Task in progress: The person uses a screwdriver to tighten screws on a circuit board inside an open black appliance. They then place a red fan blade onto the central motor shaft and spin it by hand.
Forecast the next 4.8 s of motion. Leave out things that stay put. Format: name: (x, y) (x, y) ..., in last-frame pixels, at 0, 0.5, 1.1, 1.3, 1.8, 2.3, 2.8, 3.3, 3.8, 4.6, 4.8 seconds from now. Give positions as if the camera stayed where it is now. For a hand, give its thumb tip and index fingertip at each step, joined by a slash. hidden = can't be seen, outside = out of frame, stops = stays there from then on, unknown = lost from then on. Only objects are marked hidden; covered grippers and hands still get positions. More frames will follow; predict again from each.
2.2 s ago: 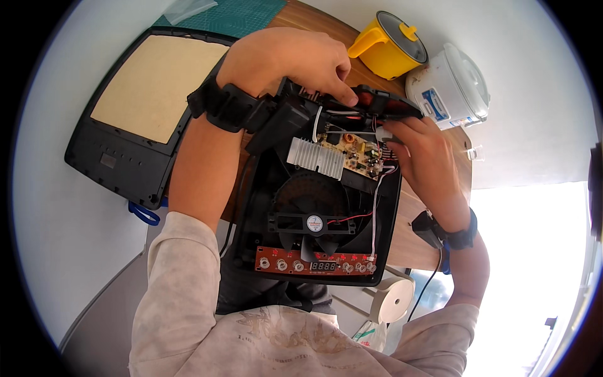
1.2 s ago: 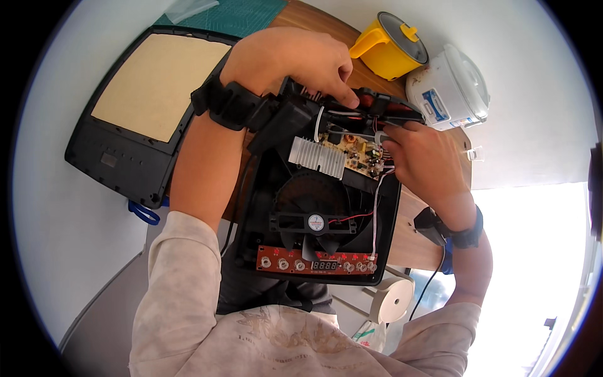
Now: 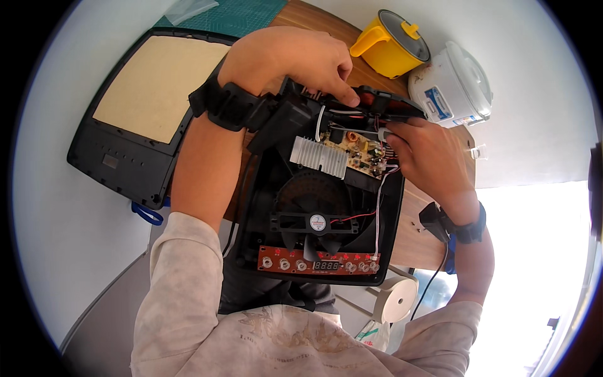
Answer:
gray-handled screwdriver: (382, 135) (382, 136) (375, 134) (372, 131) (367, 137) (375, 137) (382, 136) stops
right hand: (394, 137)/(392, 132) (395, 139)/(391, 131) (388, 138)/(390, 135) (389, 137)/(384, 125) (383, 148)/(385, 139) (362, 147)/(377, 152) (392, 145)/(391, 132) (395, 142)/(385, 126) (395, 148)/(388, 133) stops

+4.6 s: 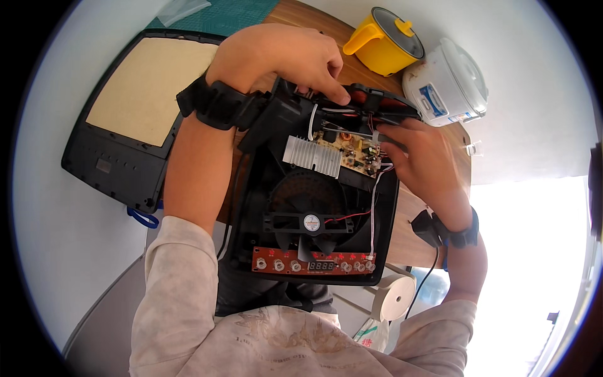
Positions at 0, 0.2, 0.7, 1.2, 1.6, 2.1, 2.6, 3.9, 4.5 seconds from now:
gray-handled screwdriver: (376, 137) (375, 135) (372, 135) (363, 135) (360, 135) (357, 134) (366, 125) (407, 177) (409, 226)
left hand: (342, 99)/(315, 84) (340, 98)/(314, 83) (342, 100)/(313, 84) (340, 100)/(314, 84) (345, 101)/(314, 85) (344, 102)/(312, 85) (343, 96)/(317, 82) (337, 96)/(323, 80) (323, 109)/(315, 84)
right hand: (390, 146)/(383, 130) (389, 145)/(382, 131) (389, 146)/(383, 135) (386, 148)/(380, 137) (379, 146)/(377, 140) (370, 140)/(376, 140) (386, 133)/(381, 130) (409, 188)/(414, 176) (408, 236)/(415, 226)

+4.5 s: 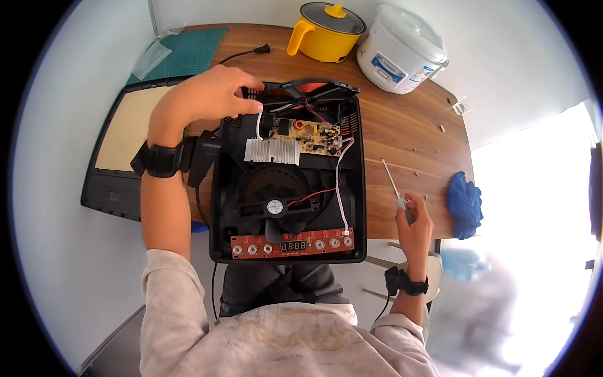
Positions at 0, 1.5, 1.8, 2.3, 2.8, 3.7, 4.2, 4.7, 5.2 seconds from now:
gray-handled screwdriver: (399, 199) (378, 184) (379, 185) (379, 186) (378, 187) (378, 187) (378, 188) (378, 187) (369, 181)
round red copper coil disc: (301, 90) (287, 130) (287, 128) (290, 127) (283, 127) (280, 133) (280, 135) (282, 139) (270, 133)
left hand: (262, 109)/(257, 91) (272, 171)/(261, 121) (298, 174)/(280, 122) (297, 170)/(286, 125) (274, 165)/(291, 142) (255, 157)/(294, 133) (260, 161)/(297, 140) (275, 180)/(290, 150) (238, 136)/(233, 113)
right hand: (400, 210)/(406, 197) (379, 196)/(385, 185) (380, 196)/(386, 186) (381, 197)/(386, 187) (380, 198)/(385, 187) (380, 198)/(385, 187) (380, 198)/(386, 188) (380, 198)/(385, 187) (370, 200)/(377, 183)

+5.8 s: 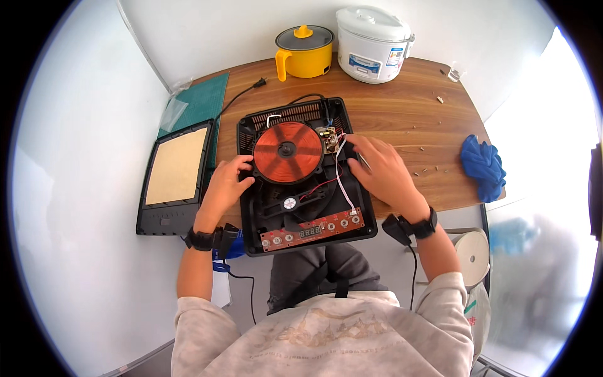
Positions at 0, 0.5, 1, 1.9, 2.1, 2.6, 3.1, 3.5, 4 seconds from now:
left hand: (251, 182)/(250, 159) (258, 182)/(252, 165) (258, 182)/(251, 166) (261, 180)/(260, 162) (262, 180)/(260, 162) (253, 185)/(251, 163) (264, 220)/(263, 202) (275, 184)/(276, 164) (295, 180)/(299, 147)
right hand: (354, 161)/(352, 140) (317, 152)/(313, 133) (319, 155)/(308, 133) (324, 156)/(315, 140) (325, 158)/(317, 140) (415, 204)/(416, 183) (429, 259)/(431, 254) (418, 197)/(421, 193) (416, 187)/(417, 183)

